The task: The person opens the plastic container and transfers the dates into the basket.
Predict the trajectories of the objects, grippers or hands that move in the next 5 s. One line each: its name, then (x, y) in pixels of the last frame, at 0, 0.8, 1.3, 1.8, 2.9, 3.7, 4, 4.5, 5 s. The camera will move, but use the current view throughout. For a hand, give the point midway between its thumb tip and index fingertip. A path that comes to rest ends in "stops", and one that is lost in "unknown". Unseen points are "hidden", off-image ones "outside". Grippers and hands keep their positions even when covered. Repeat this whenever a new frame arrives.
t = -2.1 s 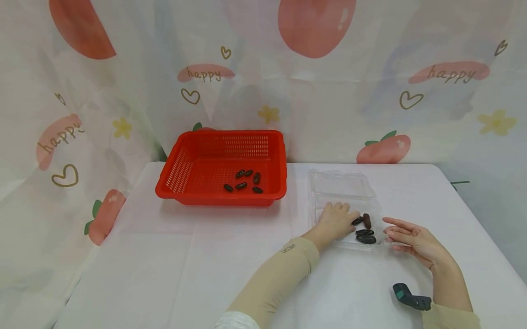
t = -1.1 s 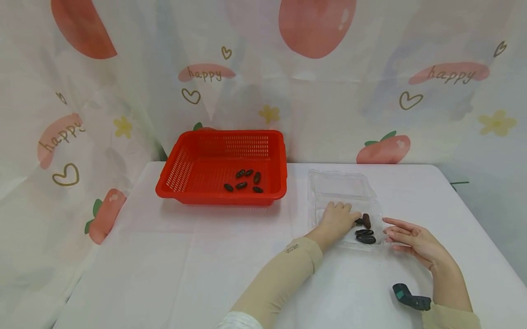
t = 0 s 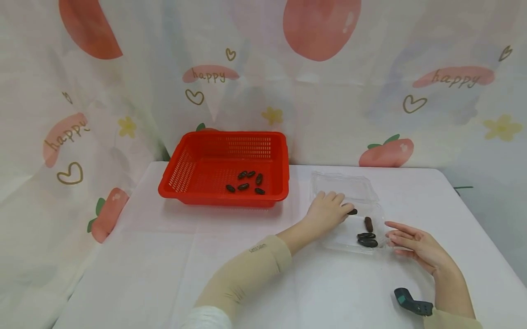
small dark date: (352, 212) (301, 169) (256, 158) (235, 162) hidden (224, 179) stops
left hand: (357, 211) (306, 171) (265, 159) (243, 163) (244, 164) (304, 165) (331, 182) (356, 216) (371, 227)

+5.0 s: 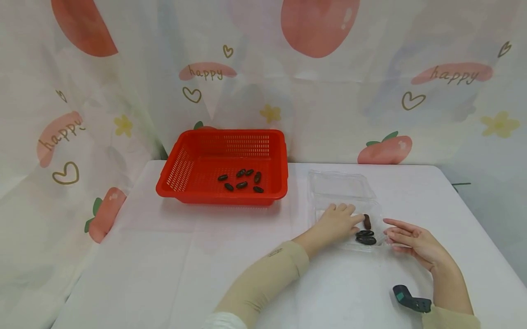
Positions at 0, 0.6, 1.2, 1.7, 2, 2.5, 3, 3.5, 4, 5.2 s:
slender dark date: (365, 233) (365, 233) (365, 231) (365, 230) (364, 229) (361, 217) (351, 201) (328, 178) (290, 162) (214, 162)
left hand: (369, 225) (370, 231) (369, 229) (368, 226) (369, 225) (363, 216) (351, 198) (329, 177) (291, 163) (220, 163)

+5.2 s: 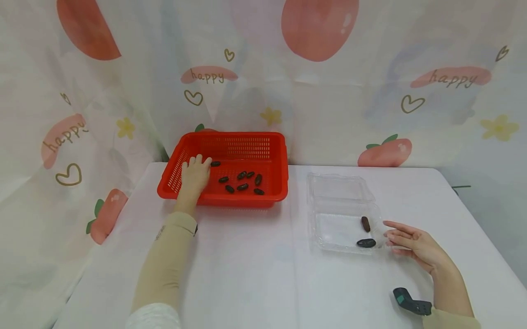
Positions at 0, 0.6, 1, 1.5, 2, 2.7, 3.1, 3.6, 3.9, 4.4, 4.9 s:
slender dark date: (215, 164) (211, 176) (209, 183) stops
left hand: (221, 165) (211, 168) (212, 166) (230, 156) (263, 155) (319, 183) (344, 203) (361, 220) (369, 229) (371, 236) (371, 236)

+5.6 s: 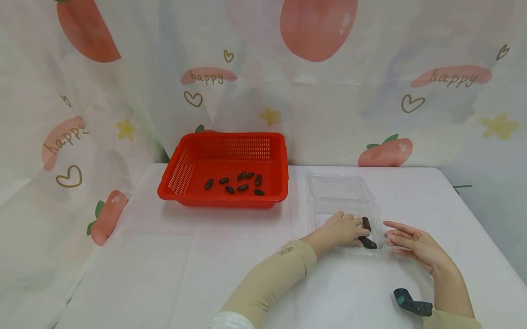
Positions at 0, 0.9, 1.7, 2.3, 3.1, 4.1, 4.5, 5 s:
plump dark date: (368, 242) (362, 222) (341, 195) (313, 176) (265, 164) (233, 170) (235, 176) (225, 184)
left hand: (373, 241) (365, 221) (343, 194) (314, 177) (269, 166) (239, 171) stops

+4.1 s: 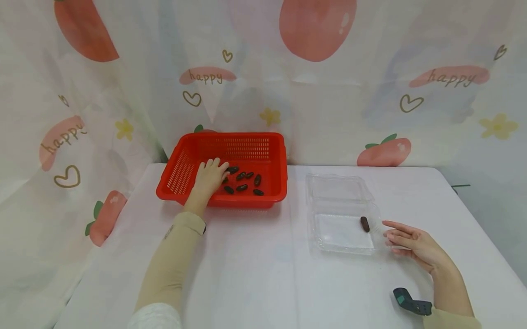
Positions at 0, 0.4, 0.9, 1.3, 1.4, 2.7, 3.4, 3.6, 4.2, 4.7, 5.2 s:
plump dark date: (232, 170) (234, 176) (224, 184) stops
left hand: (238, 171) (240, 174) (240, 174) (243, 168) (247, 165) (335, 192) (365, 220) (368, 220) (372, 223) (371, 225) (367, 226)

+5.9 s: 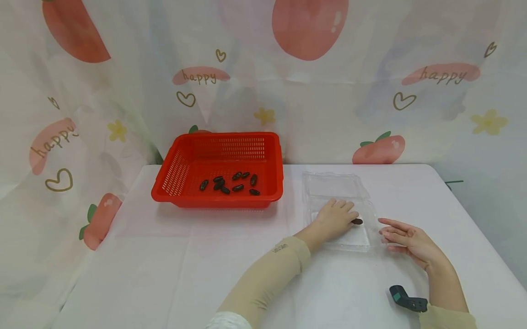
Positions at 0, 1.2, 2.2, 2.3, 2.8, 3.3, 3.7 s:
reddish-brown date: (357, 221) (334, 206) (272, 176) (264, 173) (225, 165) (202, 167) (197, 168)
left hand: (362, 221) (337, 205) (275, 177) (268, 175) (232, 168) (209, 169) (203, 170)

